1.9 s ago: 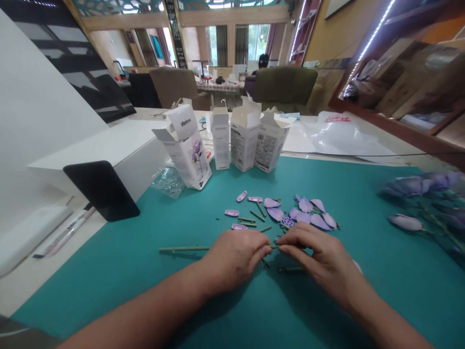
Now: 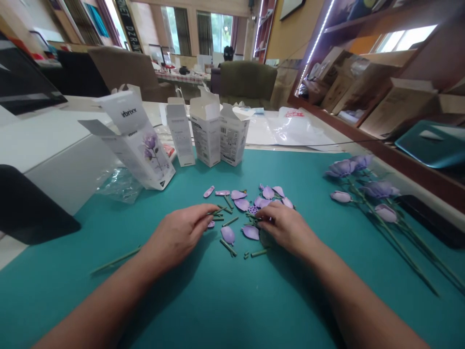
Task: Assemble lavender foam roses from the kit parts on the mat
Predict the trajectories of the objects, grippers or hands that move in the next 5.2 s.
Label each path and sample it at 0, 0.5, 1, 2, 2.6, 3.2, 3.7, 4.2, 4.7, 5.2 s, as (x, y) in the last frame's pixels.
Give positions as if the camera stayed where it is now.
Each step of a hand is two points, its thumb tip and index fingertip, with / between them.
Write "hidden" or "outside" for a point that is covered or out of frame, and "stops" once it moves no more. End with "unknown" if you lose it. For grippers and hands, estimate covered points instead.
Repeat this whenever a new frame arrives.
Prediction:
long green stem: (134, 252) (141, 252) (145, 252) (150, 254) (152, 256) (149, 246) (156, 239) (148, 240) stops
green star-shaped sepal piece: hidden (258, 205) (264, 201) (243, 219) (237, 222) (236, 223) (239, 231) (229, 219) stops
left hand: (212, 215)/(220, 211) (217, 222)/(226, 218) (218, 223)/(227, 219) (223, 230)/(234, 225) (225, 231)/(232, 231) (224, 228)/(231, 228) (229, 233)/(231, 237) (218, 223)/(221, 223) (218, 227)/(222, 225) (221, 226)/(224, 226)
right hand: (262, 223)/(254, 220) (261, 208)/(263, 212) (266, 207)/(270, 201) (249, 222)/(248, 223) (248, 227)/(242, 233) (251, 223)/(245, 222) (243, 232)/(242, 236) (290, 233)/(286, 241) (283, 239)/(276, 233) (284, 236)/(277, 239)

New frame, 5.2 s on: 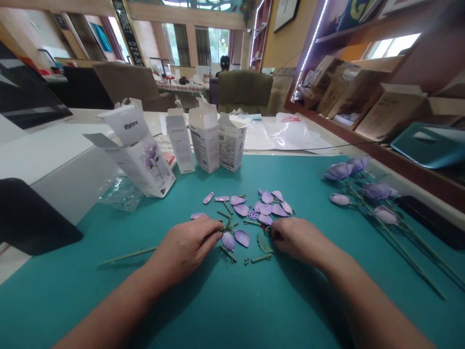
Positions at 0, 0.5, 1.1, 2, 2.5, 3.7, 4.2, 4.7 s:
long green stem: (151, 249) (151, 250) (156, 250) (157, 250) (157, 249) (161, 245) stops
small green connector piece: (271, 230) (262, 224) (246, 230) (243, 231) (240, 232) hidden hidden hidden
left hand: (221, 232)/(224, 232) (222, 233)/(225, 236) (226, 236)/(228, 239) (226, 236)/(228, 239) (227, 236)/(228, 239) (227, 236)/(224, 242) stops
right hand: (284, 241)/(278, 244) (268, 229)/(262, 228) (246, 231)/(247, 229) (248, 231)/(243, 231) (248, 233)/(241, 236) (249, 234)/(244, 240) stops

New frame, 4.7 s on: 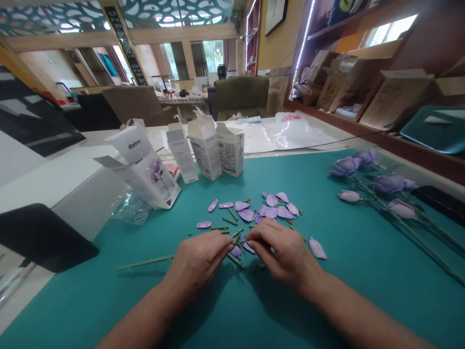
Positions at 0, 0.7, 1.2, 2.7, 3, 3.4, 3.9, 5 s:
long green stem: (169, 258) (169, 258) (168, 260) (165, 267) (156, 279) (155, 262) (159, 282) (192, 270)
green star-shaped sepal piece: (238, 239) (239, 240) (239, 240) (240, 247) (244, 238) (252, 229) (240, 244) (242, 246)
left hand: (230, 244)/(230, 249) (231, 245)/(231, 251) (233, 247)/(231, 252) (231, 250)/(228, 259) (235, 255)/(235, 242) (223, 243)/(224, 245) (234, 251)/(231, 256) (75, 234)/outside
right hand: (252, 240)/(249, 247) (251, 241)/(247, 248) (251, 241)/(246, 249) (247, 244)/(249, 255) (251, 235)/(251, 244) (256, 226)/(255, 232) (245, 240)/(246, 245) (243, 247)/(248, 250)

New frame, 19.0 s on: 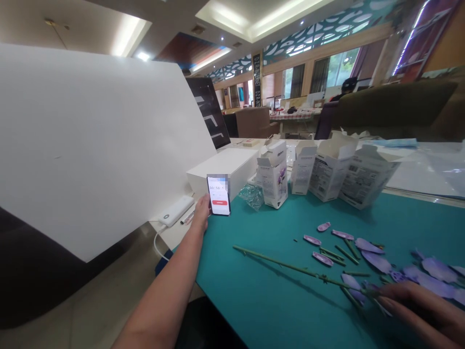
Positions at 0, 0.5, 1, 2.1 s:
long green stem: hidden (305, 267) (281, 252) (297, 246)
green star-shaped sepal piece: hidden (373, 288) (388, 280) (378, 275)
left hand: (207, 191)/(212, 197) (311, 246)/(316, 241) (382, 284)/(370, 294) (363, 273)/(361, 280)

